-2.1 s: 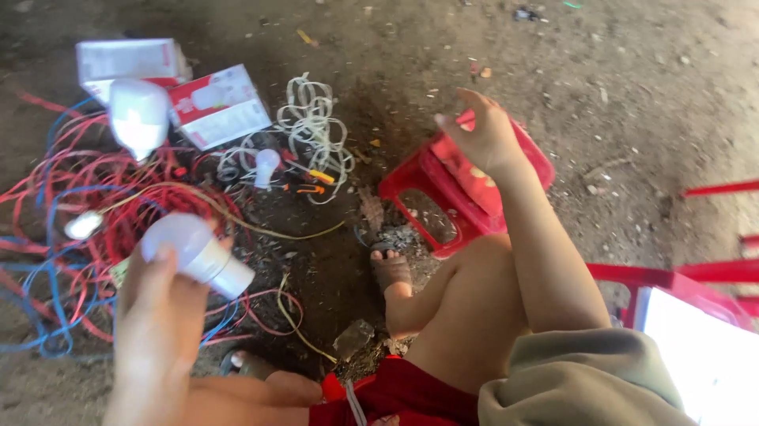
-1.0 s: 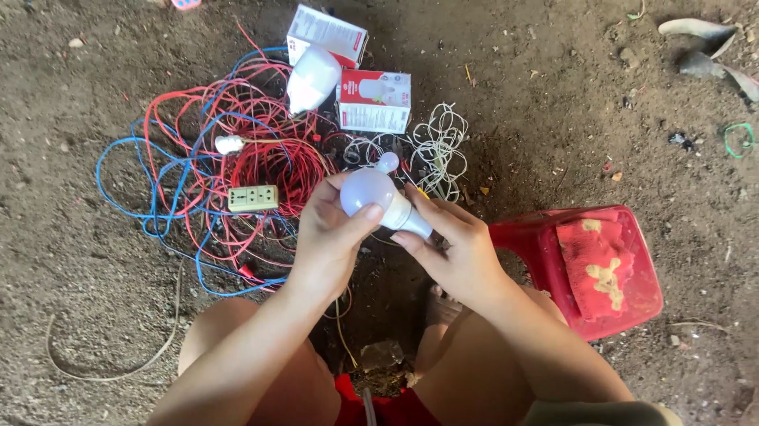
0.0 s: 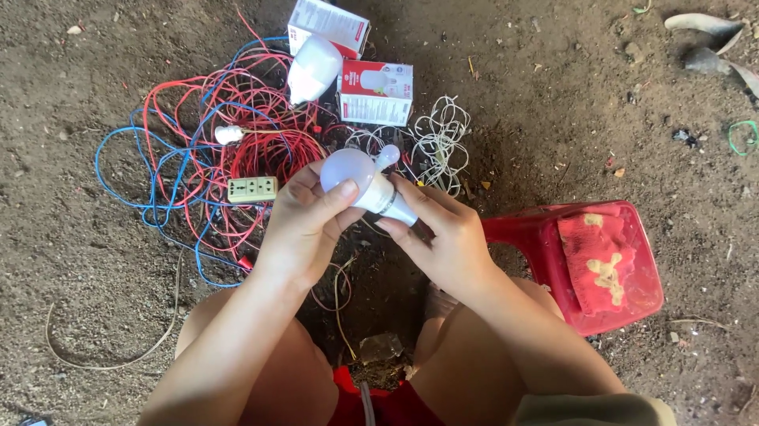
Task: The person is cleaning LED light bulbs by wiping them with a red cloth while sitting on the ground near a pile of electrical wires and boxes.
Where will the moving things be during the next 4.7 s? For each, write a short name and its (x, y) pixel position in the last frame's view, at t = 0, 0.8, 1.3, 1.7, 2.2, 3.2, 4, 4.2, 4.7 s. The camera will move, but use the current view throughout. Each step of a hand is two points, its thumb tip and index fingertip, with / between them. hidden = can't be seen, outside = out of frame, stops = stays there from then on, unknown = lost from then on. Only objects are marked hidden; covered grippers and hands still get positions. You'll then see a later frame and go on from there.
white LED bulb with screw base: (356, 180) (352, 179) (345, 178) (249, 138) (315, 167) (273, 168) (236, 185) (247, 173) (288, 192)
small white plastic socket cap: (402, 211) (399, 216) (399, 215) (426, 210) (406, 223) hidden (436, 191) stops
left hand: (350, 182)/(344, 168) (345, 184)/(343, 164) (337, 181)/(337, 161) (215, 141)/(238, 123) (281, 157)/(323, 141) (264, 151)/(281, 140) (234, 169)/(249, 157) (239, 147)/(260, 145) (270, 167)/(296, 165)
right hand: (387, 220)/(394, 176) (382, 225)/(391, 186) (384, 225)/(384, 193) (419, 223)/(411, 199) (395, 247)/(395, 205) (450, 198)/(458, 194) (480, 193)/(476, 192) (493, 176)/(492, 178) (533, 206)/(556, 193)

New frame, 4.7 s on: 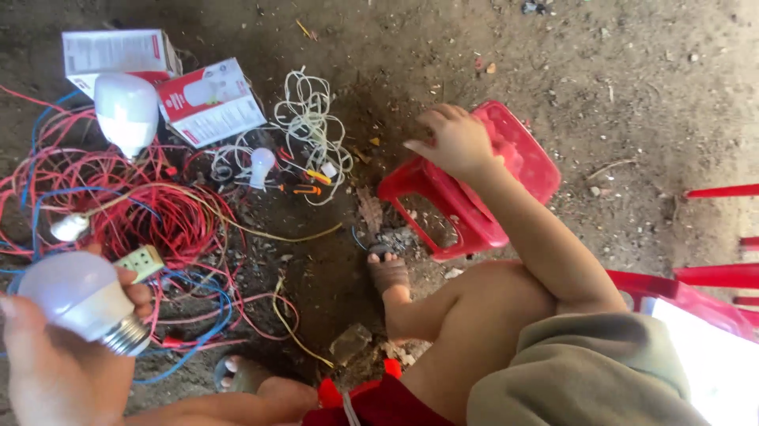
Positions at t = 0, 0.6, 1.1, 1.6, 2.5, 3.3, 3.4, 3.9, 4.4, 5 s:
white LED bulb with screw base: (81, 298) (161, 277) (123, 278) (78, 280) (122, 257) (124, 255) (121, 256) (118, 260) (115, 255) (103, 266)
red cloth with yellow patches: (500, 151) (408, 132) (103, 329) (160, 272) (229, 246) (193, 253) (195, 253) (199, 245) (192, 245) (148, 262)
left hand: (3, 299)/(89, 254) (103, 269)/(149, 247) (130, 277)/(133, 252) (91, 271)/(93, 252) (154, 275)/(82, 220) (85, 269)/(128, 240) (89, 275)/(117, 238) (104, 288)/(82, 227) (117, 281)/(86, 219) (30, 254)/(89, 243)
right hand: (409, 146)/(424, 122) (407, 144)/(415, 125) (130, 368)/(75, 279) (138, 305)/(130, 230) (179, 234)/(194, 215) (164, 275)/(165, 218) (167, 271)/(167, 221) (158, 256)/(170, 219) (156, 261)/(166, 214) (145, 290)/(138, 219)

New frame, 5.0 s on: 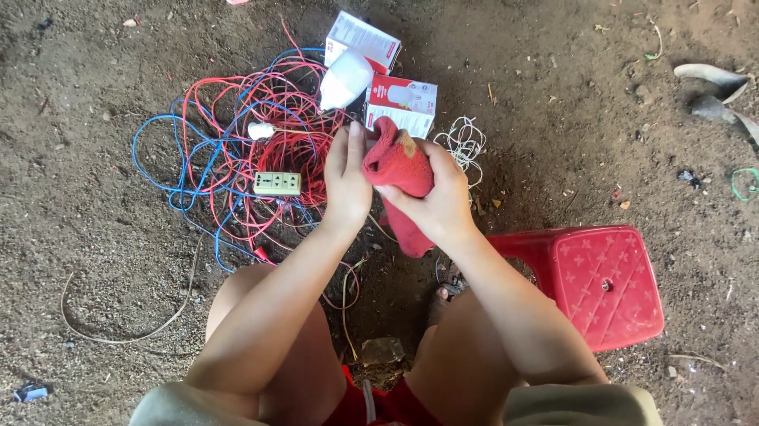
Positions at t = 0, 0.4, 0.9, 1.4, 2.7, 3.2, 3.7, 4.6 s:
white LED bulb with screw base: (392, 155) (387, 156) (381, 149) hidden (373, 132) (379, 140) (378, 140) (358, 146)
red cloth with yellow patches: (400, 172) (407, 189) (410, 179) (370, 160) (398, 144) (410, 160) (410, 168) (394, 156)
left hand: (354, 124)/(374, 140) (369, 132)/(382, 131) (378, 126)/(365, 104) (341, 106)/(364, 123) (356, 102)/(374, 136) (394, 135)/(388, 134) (368, 165)/(397, 112) (372, 124)/(369, 117)
right hand: (381, 188)/(411, 143) (403, 147)/(408, 155) (393, 151)/(409, 144) (363, 181)/(382, 140) (373, 163)/(407, 121) (401, 141)/(411, 134) (412, 126)/(411, 137) (377, 173)/(405, 135)

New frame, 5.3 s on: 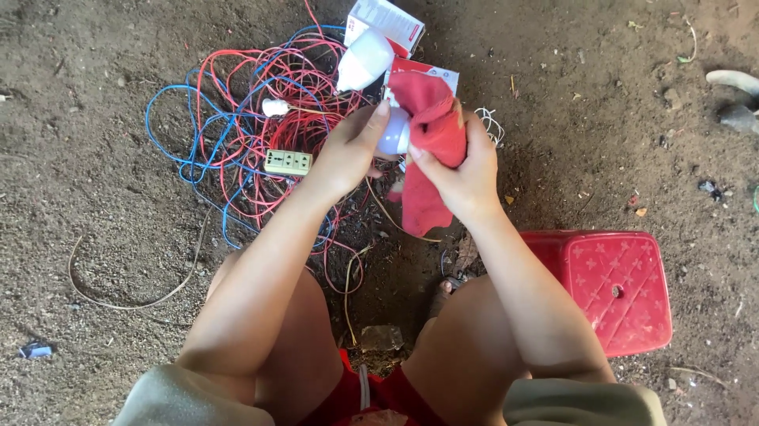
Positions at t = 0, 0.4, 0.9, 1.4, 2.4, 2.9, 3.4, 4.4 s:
white LED bulb with screw base: (394, 131) (392, 131) (408, 130) (418, 163) (412, 142) (384, 147) (396, 157) (424, 126)
small white plastic socket cap: hidden hidden hidden (473, 205) (473, 205) (473, 205) (467, 211) (518, 117)
red cloth with yellow patches: (432, 142) (430, 141) (447, 155) (634, 235) (622, 272) stops
left hand: (388, 105)/(387, 111) (399, 117)/(392, 117) (415, 152)/(412, 100) (412, 186)/(424, 141) (409, 164)/(419, 121) (381, 165)/(390, 129) (394, 173)/(403, 143) (404, 115)/(406, 107)
right hand: (411, 149)/(437, 124) (412, 152)/(438, 119) (444, 121)/(450, 122) (662, 224)/(648, 219) (449, 221)/(453, 196) (479, 228)/(475, 213) (464, 216)/(463, 211) (544, 157)/(529, 117)

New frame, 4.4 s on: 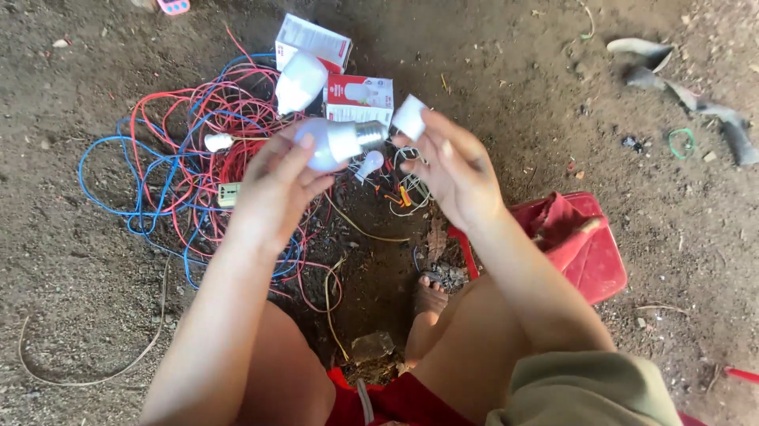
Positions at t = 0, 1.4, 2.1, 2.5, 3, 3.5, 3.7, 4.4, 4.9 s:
white LED bulb with screw base: (332, 142) (362, 158) (359, 160) (367, 161) (368, 162) (374, 170) stops
small white plastic socket cap: (410, 117) (420, 150) (414, 161) (418, 158) (412, 163) (407, 168) (405, 169) (400, 158) (400, 165)
left hand: (306, 136)/(315, 127) (348, 152)/(347, 135) (355, 157)/(346, 135) (365, 165)/(354, 138) (364, 161)/(356, 141) (377, 177)/(358, 152) (385, 193)/(365, 151) (381, 182)/(354, 155) (376, 187)/(360, 156)
right hand: (441, 149)/(421, 116) (400, 173)/(420, 131) (394, 176)/(414, 148) (402, 159)/(409, 154) (409, 144)/(401, 166) (407, 137)/(402, 155) (401, 143)/(397, 167) (411, 125)/(398, 146) (405, 132)/(393, 148)

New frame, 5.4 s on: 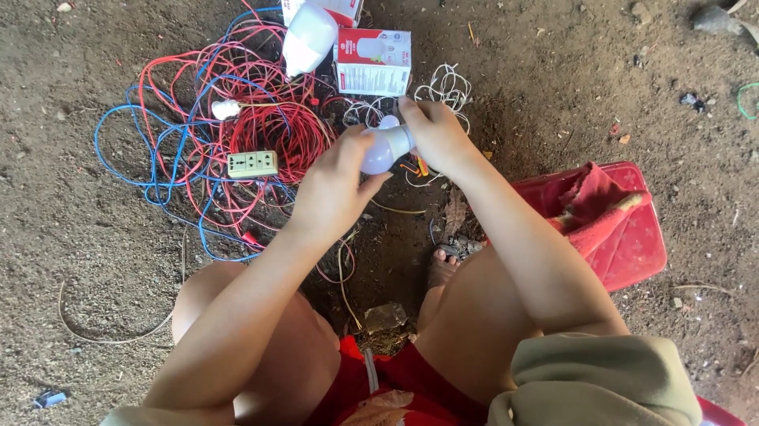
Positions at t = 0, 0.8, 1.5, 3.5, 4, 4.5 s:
white LED bulb with screw base: (382, 149) (367, 147) (369, 145) (439, 125) (425, 132) (421, 108)
small white plastic socket cap: (408, 136) (404, 132) (399, 127) (457, 127) (444, 135) (442, 114)
left hand: (386, 170)/(368, 135) (376, 161)/(351, 133) (377, 162)/(351, 135) (321, 76)/(324, 78) unknown
right hand: (409, 100)/(401, 129) (395, 107)/(397, 131) (407, 98)/(398, 118) (454, 124)/(463, 122) (439, 132)/(448, 133) (441, 110)/(445, 116)

